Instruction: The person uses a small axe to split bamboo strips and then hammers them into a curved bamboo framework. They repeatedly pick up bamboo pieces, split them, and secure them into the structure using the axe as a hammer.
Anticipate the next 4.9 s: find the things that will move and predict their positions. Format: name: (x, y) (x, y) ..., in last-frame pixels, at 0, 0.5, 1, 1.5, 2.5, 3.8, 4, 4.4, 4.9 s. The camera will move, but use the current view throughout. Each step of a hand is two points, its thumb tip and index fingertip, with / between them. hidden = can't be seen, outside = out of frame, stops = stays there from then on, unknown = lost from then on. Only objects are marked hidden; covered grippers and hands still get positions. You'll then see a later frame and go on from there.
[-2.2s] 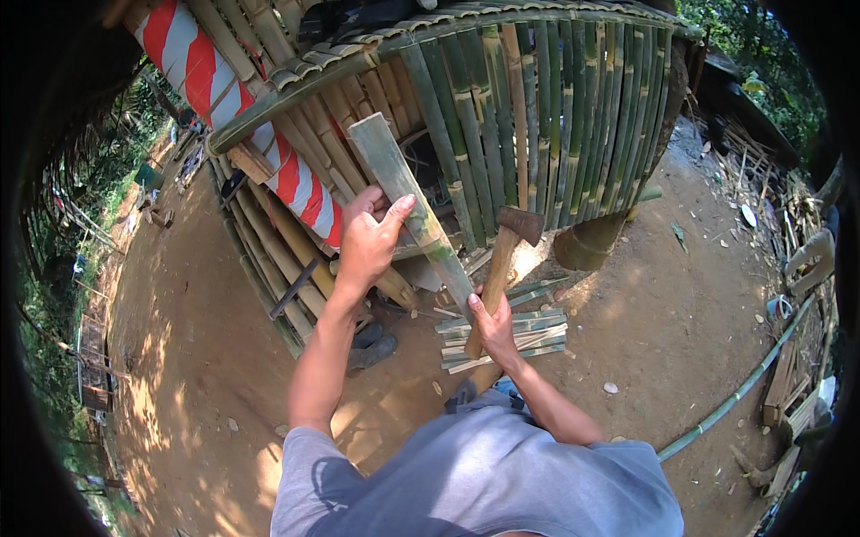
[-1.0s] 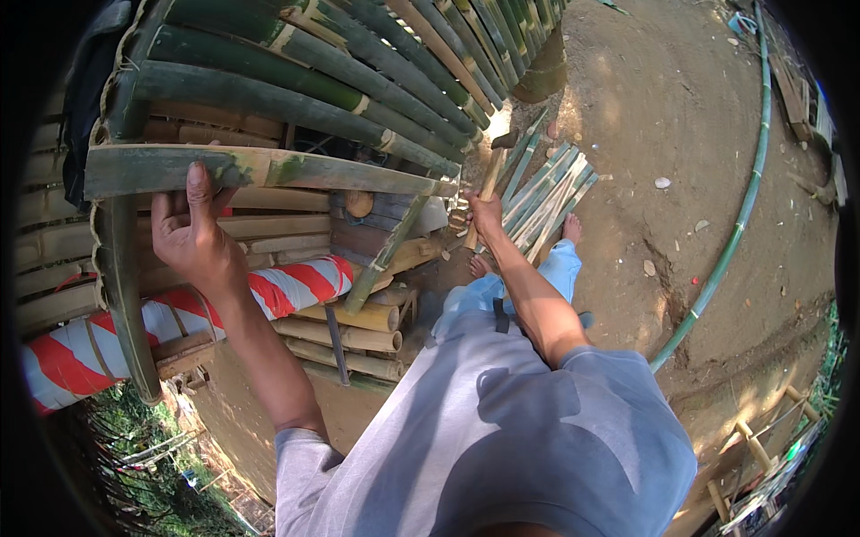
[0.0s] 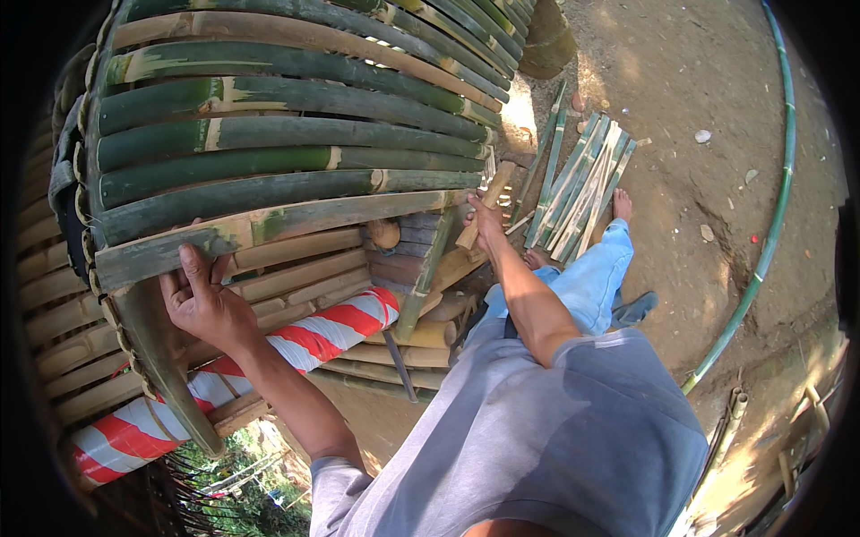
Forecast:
split green bamboo slat: (289, 222) (286, 221) (300, 200) (297, 201) (295, 224) (287, 203) (292, 202) (346, 303) (523, 136)
small wooden-handled axe: (489, 201) (491, 201) (496, 190) (496, 195) (488, 197) (495, 196) (493, 195) (589, 196) hidden
left hand: (183, 248)/(176, 232) (191, 239)/(187, 231) (198, 239)/(202, 239) (201, 240)/(189, 229) (180, 252)/(164, 240) (194, 236)/(180, 225) (189, 242)/(180, 231) (245, 366)/(235, 346) (438, 297)/(472, 287)
right hand: (469, 196)/(476, 191) (472, 198)/(476, 195) (479, 192)/(480, 190) (479, 193)/(480, 192) (469, 199)/(475, 191) (477, 195)/(480, 187) (477, 193)/(478, 193) (577, 185)/(575, 190) unknown

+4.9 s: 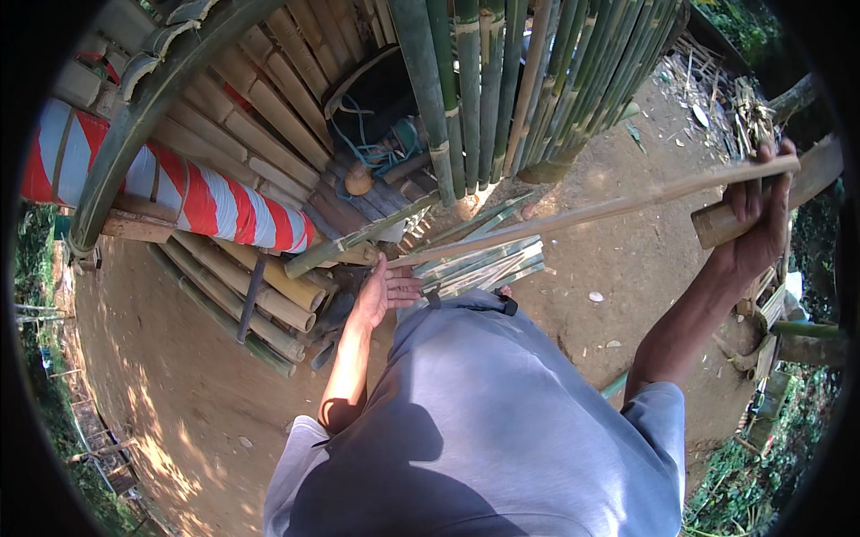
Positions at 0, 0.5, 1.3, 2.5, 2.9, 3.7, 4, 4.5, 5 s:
split green bamboo slat: (598, 211) (414, 125) (372, 92) (392, 91) (386, 86) (383, 91) (403, 85) (409, 85) (380, 104)
small wooden-handled axe: (779, 195) (676, 217) (572, 239) (525, 229) (524, 234) (510, 223) (516, 223) (517, 230) (503, 265)
left hand: (384, 256)/(405, 269) (441, 132)/(434, 117) (397, 92)/(396, 86) (411, 103)/(405, 95) (408, 102)/(404, 97) (404, 105)/(401, 92) (419, 98)/(415, 91) (421, 98)/(421, 90) (395, 93)/(383, 73)
right hand: (781, 187)/(774, 147) outside (548, 247)/(547, 245) (508, 245)/(509, 247) (507, 249)/(508, 251) (496, 239)/(497, 242) (502, 239)/(503, 242) (502, 241)/(503, 242) (485, 264)/(487, 266)

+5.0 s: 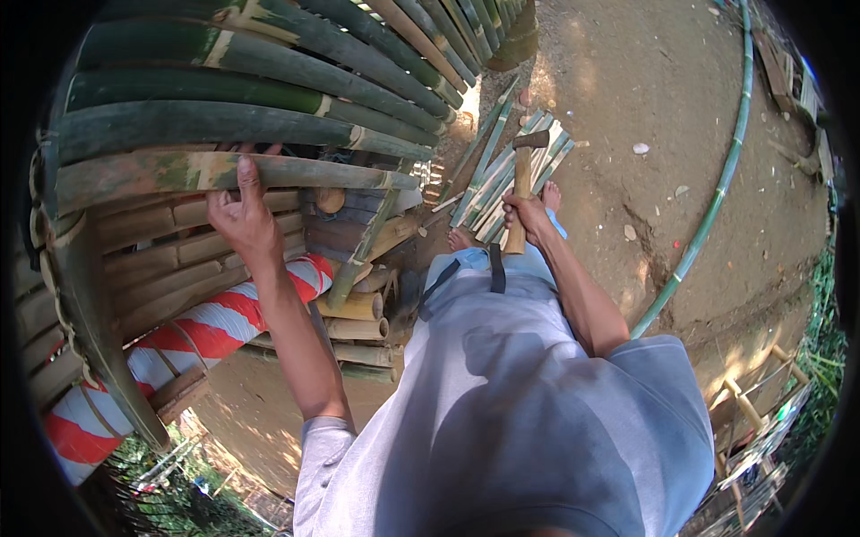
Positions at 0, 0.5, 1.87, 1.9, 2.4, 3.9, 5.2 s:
split green bamboo slat: (249, 170) (274, 179) (306, 157) (306, 155) (302, 153) (290, 156) (290, 147)
small wooden-handled axe: (521, 185) (420, 193) (420, 179) (421, 178) (423, 172) (422, 173) (456, 188)
left hand: (245, 155)/(230, 138) (197, 168)/(191, 149) (195, 138)/(198, 123) (194, 137)/(196, 122) (181, 135)/(182, 119) (354, 164)/(344, 167) (358, 156)/(348, 155)
right hand: (501, 196)/(505, 195) (405, 192)/(404, 187) (408, 169)/(409, 163) (408, 169)/(409, 162) (406, 169)/(408, 158) (406, 172)/(408, 162) (437, 199)/(450, 194)

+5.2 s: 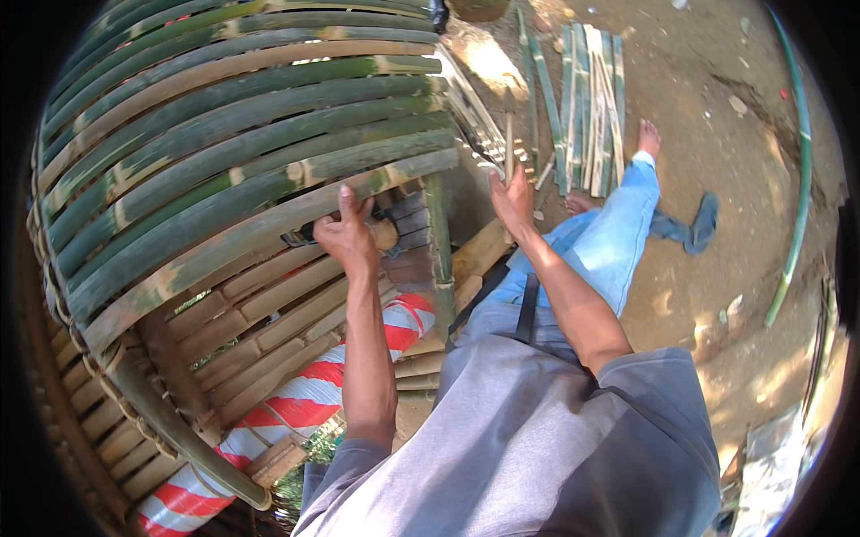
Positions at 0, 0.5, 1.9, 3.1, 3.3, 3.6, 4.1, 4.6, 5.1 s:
split green bamboo slat: (275, 222) (292, 214) (301, 208) (307, 206) (306, 207) stops
small wooden-handled axe: (509, 154) (485, 189) (457, 198) (459, 202) (464, 205) (458, 202) (461, 200) (464, 203) (534, 191)
right hand: (494, 178)/(508, 164) (475, 207)/(481, 202) (447, 211)/(454, 211) (450, 213)/(455, 208) (451, 213)/(456, 206) (447, 214)/(451, 208) (449, 212)/(453, 210) (452, 214)/(455, 209) (519, 194)/(523, 198)

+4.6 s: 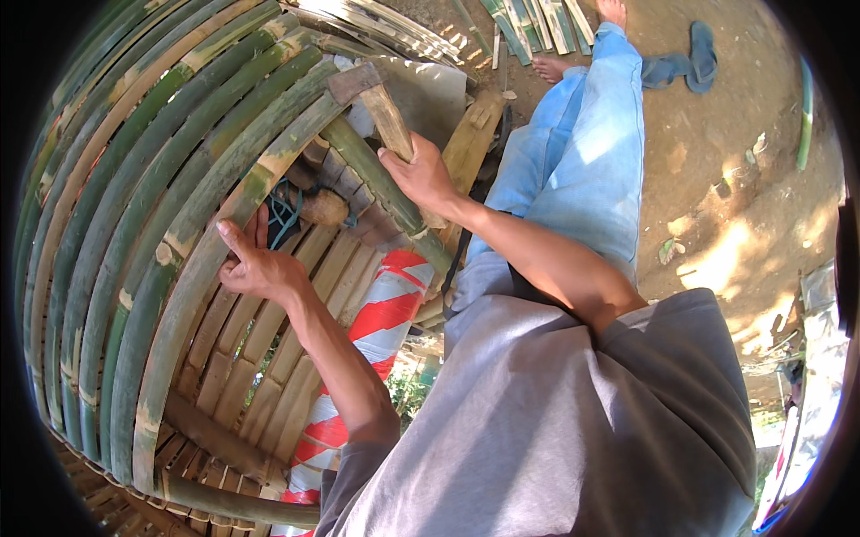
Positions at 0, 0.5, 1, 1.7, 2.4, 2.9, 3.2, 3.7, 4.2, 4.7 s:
split green bamboo slat: (204, 262) (210, 259) (375, 301) (666, 213) hidden (765, 449) (774, 404) (750, 349) (776, 327) (781, 317)
small wooden-handled axe: (392, 130) (473, 77) (808, 168) hidden hidden hidden (799, 436) (777, 325) (802, 308) (807, 306)
left hand: (221, 221)/(241, 213) (228, 216)/(242, 209) (446, 227)/(432, 195) (775, 102)/(712, 36) unknown
right hand: (383, 152)/(387, 141) (453, 89)/(464, 91) (781, 161)/(785, 169) unknown

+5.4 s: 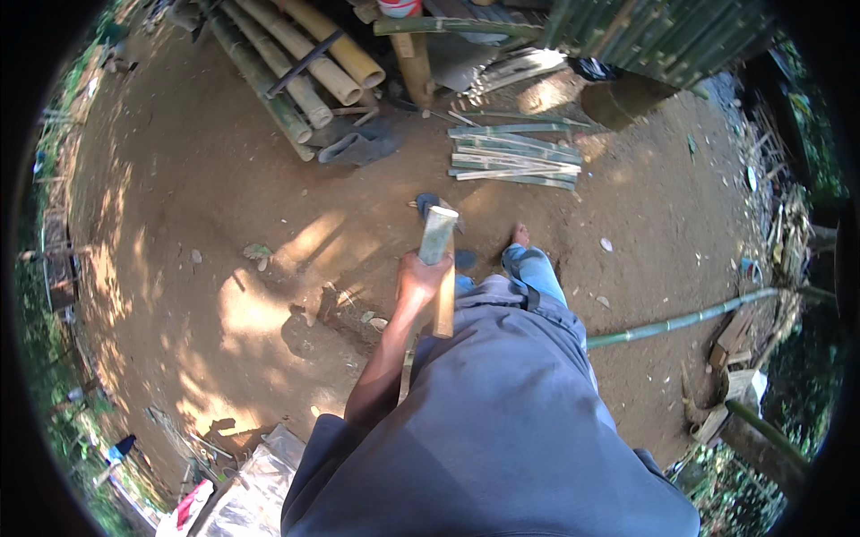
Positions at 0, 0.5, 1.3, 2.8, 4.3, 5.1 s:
split green bamboo slat: (430, 250) (430, 289) (437, 271) (418, 264) (429, 218) (403, 232)
small wooden-handled axe: (445, 282) (466, 291) (458, 298) (435, 300) (496, 254) (474, 256)
left hand: (453, 254)/(444, 262) (465, 262)/(452, 262) (457, 265)/(443, 270) (439, 267)/(435, 269) (464, 215)/(459, 221) (428, 218)/(431, 223)
right hand: (574, 368)/(571, 373) (514, 284)/(515, 290) (559, 303)/(557, 310) (458, 303)/(434, 300) (462, 220)/(454, 220) (431, 232)/(447, 173)

